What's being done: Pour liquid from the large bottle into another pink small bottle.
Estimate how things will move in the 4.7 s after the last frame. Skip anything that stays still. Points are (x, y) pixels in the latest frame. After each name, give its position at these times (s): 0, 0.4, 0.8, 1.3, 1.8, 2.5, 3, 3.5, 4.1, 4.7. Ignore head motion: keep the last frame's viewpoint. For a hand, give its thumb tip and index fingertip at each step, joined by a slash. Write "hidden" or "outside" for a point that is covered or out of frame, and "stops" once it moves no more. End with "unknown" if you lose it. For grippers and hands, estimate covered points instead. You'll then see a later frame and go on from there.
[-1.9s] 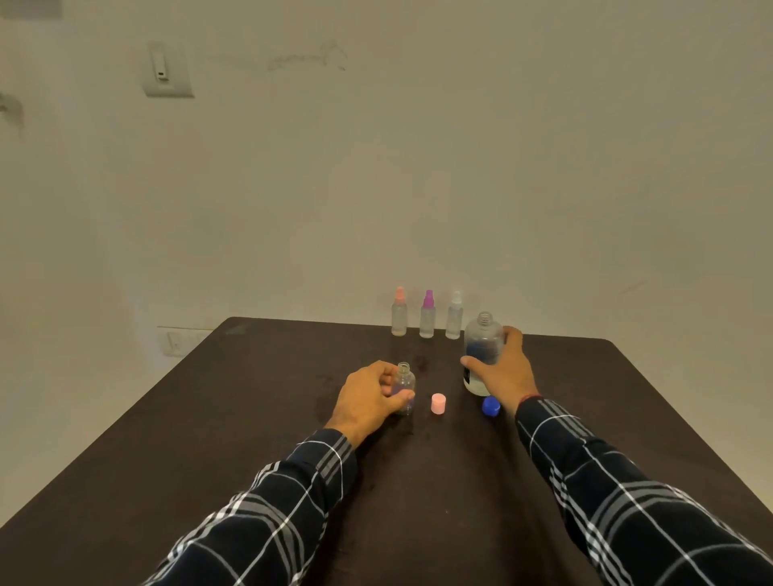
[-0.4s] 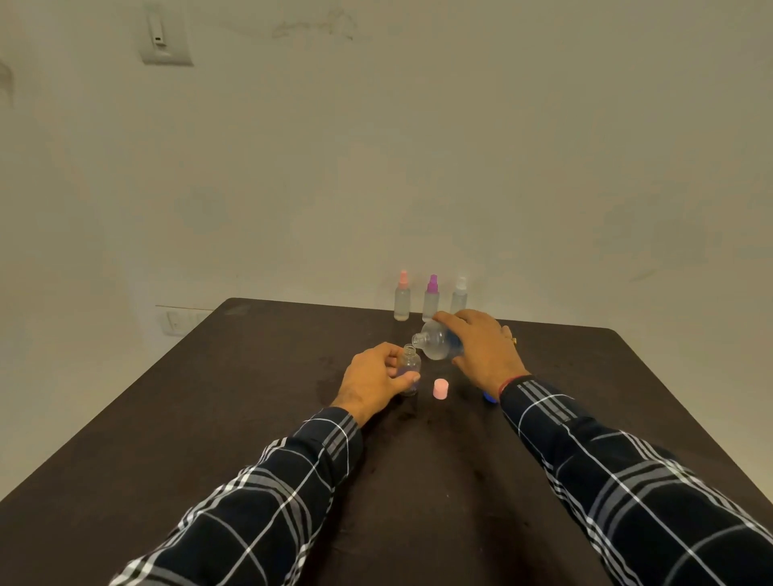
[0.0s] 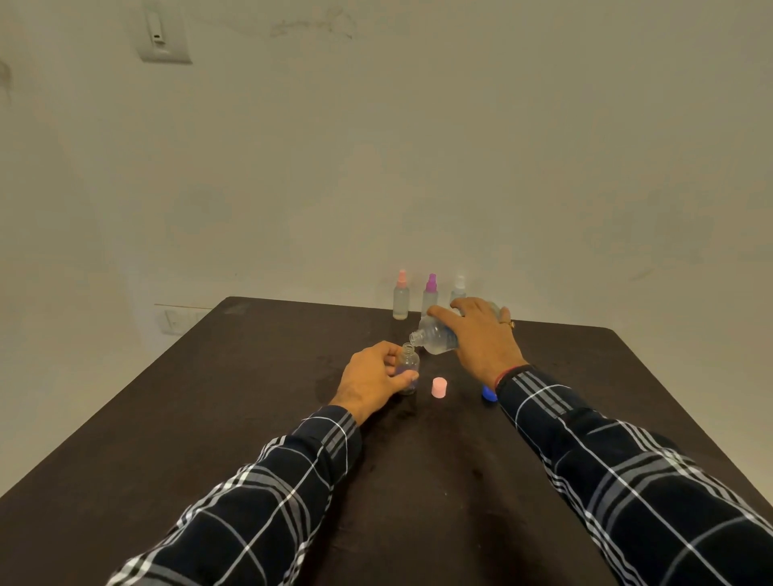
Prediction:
large clear bottle with blue label: (455, 329) (454, 323) (454, 320) (455, 320) (454, 320) (453, 318) stops

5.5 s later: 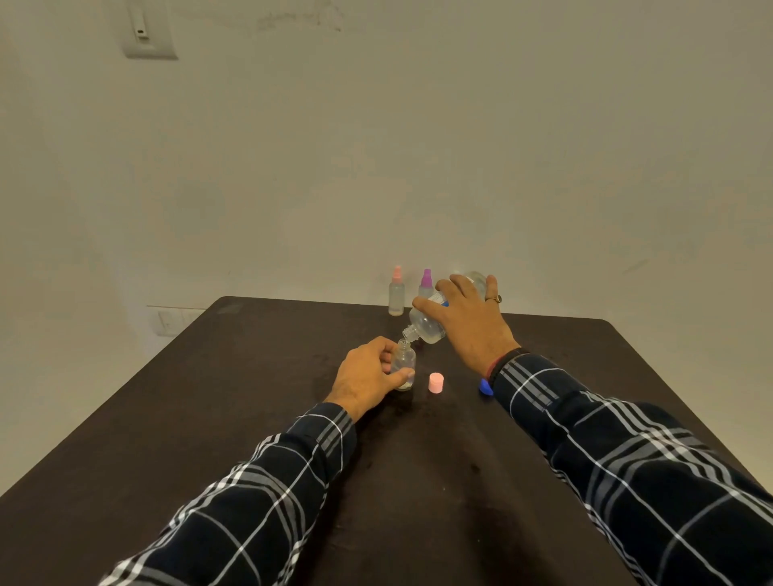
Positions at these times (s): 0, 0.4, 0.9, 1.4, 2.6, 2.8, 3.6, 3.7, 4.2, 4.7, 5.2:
large clear bottle with blue label: (446, 308) (446, 307) (444, 306) (442, 305) (440, 301) (439, 300) (438, 299) (438, 298) (436, 298) stops

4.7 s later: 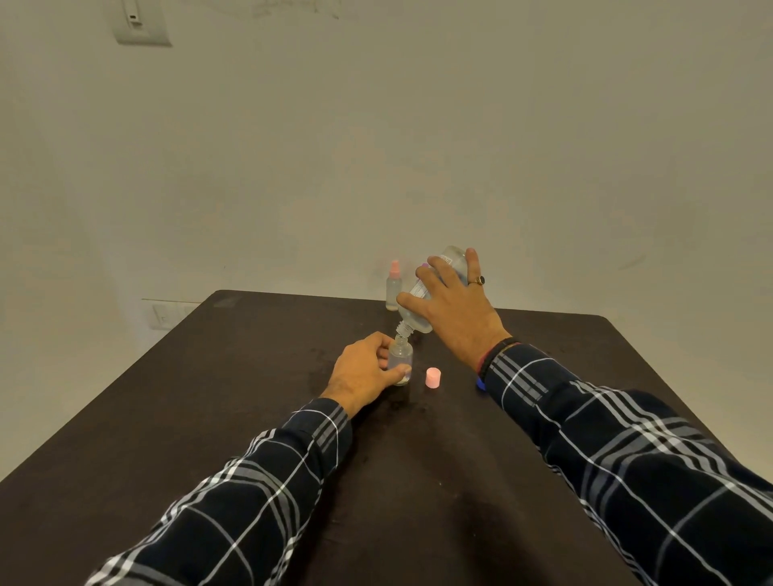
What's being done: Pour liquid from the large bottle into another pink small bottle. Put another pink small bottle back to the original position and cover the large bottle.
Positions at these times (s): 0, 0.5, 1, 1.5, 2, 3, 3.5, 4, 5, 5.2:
large clear bottle with blue label: (432, 290) (430, 288) (430, 290) (448, 315) (453, 323) (475, 322) stops
pink bottle cap: (432, 378) (432, 378) (432, 378) (432, 378) (432, 378) (432, 378) (421, 347) (401, 334) stops
right hand: (443, 331)/(410, 296) (444, 332)/(409, 299) (445, 331)/(409, 298) (454, 331)/(422, 294) (442, 342)/(455, 293) (470, 344)/(479, 344) (421, 349)/(417, 333) (404, 334)/(397, 320) (404, 331)/(395, 317) (397, 331)/(413, 340)

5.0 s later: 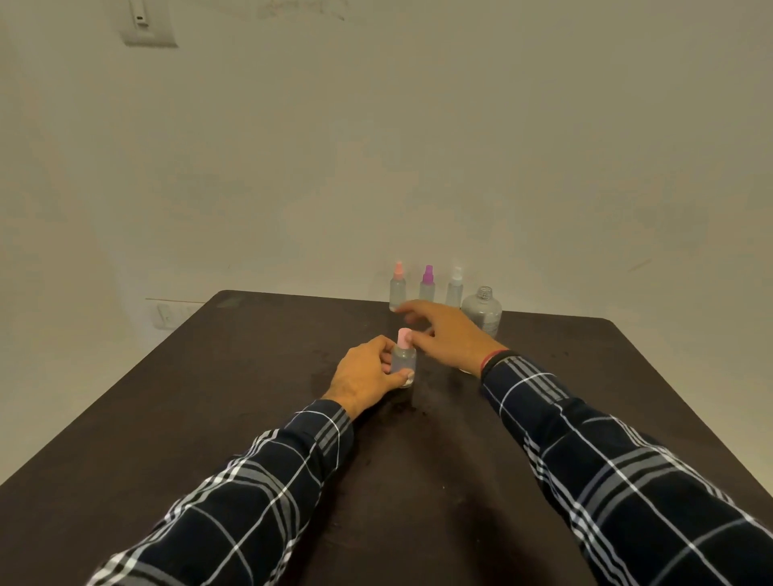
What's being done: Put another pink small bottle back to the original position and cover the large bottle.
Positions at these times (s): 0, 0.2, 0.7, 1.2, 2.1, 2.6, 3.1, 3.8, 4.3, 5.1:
small clear bottle: (403, 361) (403, 362) (404, 362) (389, 331) (372, 290) (381, 286) stops
pink bottle cap: (405, 337) (404, 337) (405, 338) (390, 307) (371, 272) (380, 267) stops
blue bottle cap: hidden hidden hidden hidden (489, 376) (524, 323) (490, 289) stops
left hand: (410, 374)/(400, 355) (409, 373)/(398, 353) (410, 375)/(399, 355) (396, 340)/(384, 323) (377, 295)/(363, 282) (397, 288)/(384, 275) (501, 337)/(482, 304) stops
right hand: (407, 333)/(398, 319) (401, 333)/(417, 342) (406, 338)/(398, 328) (433, 347)/(428, 325) (482, 384)/(489, 371) (518, 327)/(521, 318) (490, 293)/(481, 280) (465, 271)/(510, 293) (477, 289)/(489, 291) (478, 255)/(502, 288)

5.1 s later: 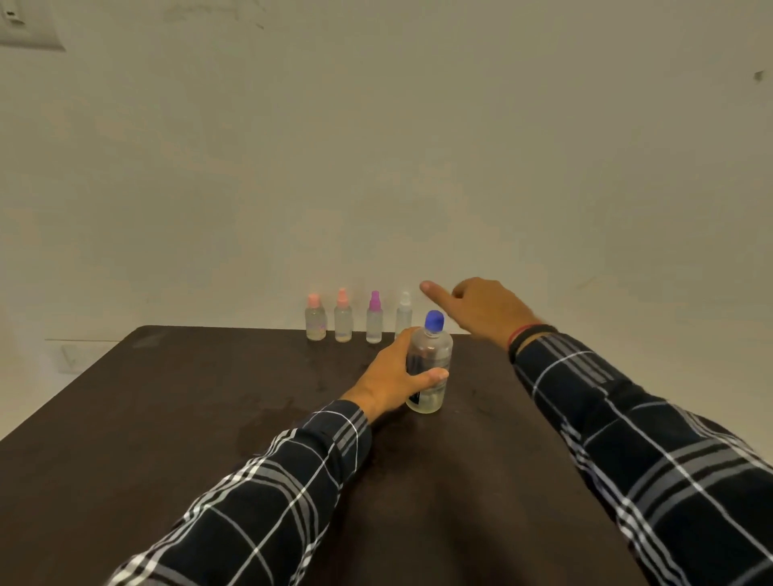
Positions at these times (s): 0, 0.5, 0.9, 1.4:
right hand: (420, 285)/(448, 318) (416, 308)/(453, 327) (427, 325)/(422, 317) (436, 391)/(442, 359)

